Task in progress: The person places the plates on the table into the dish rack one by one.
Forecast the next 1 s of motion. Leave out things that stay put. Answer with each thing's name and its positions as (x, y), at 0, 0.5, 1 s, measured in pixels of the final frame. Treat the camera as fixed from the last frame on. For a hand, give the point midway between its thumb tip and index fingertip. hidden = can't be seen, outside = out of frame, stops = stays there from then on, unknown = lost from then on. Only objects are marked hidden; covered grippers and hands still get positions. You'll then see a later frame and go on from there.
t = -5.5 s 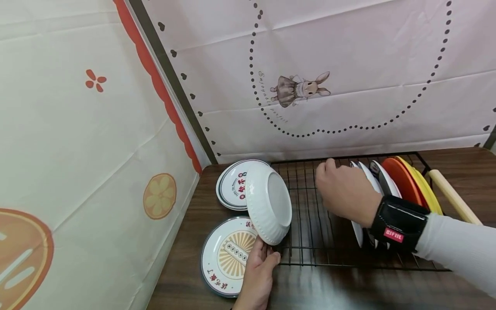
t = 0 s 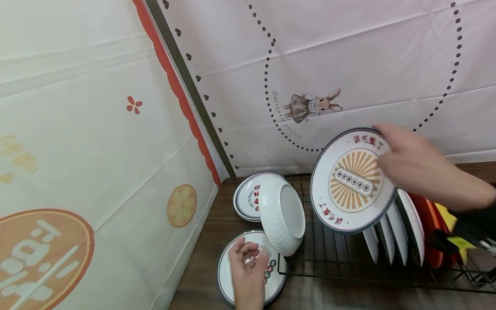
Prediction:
plate with orange sunburst design: (354, 180) (347, 224) (357, 228)
left hand: (249, 240) (277, 239) (279, 241)
right hand: (361, 146) (313, 184) (324, 186)

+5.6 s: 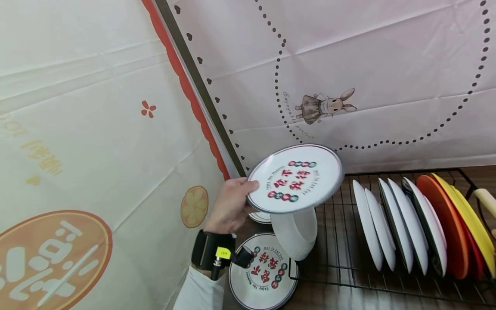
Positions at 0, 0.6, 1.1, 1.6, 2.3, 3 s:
teal-rimmed plate with red Chinese characters: (295, 178) (363, 217) (372, 211) (353, 194) (349, 229) (359, 232)
left hand: (251, 180) (303, 206) (311, 199) (259, 234) (290, 249) (290, 249)

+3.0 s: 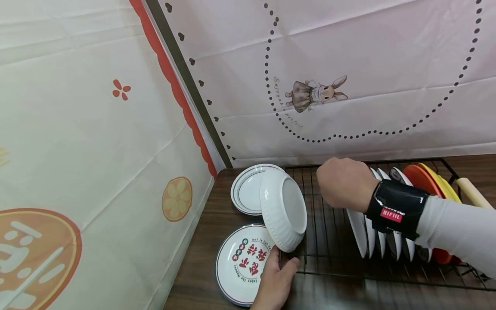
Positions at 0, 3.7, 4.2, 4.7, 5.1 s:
teal-rimmed plate with red Chinese characters: (249, 262) (274, 209) (358, 219) (374, 218) (373, 206)
left hand: (282, 243) (217, 205) (284, 208) (297, 205) (300, 196)

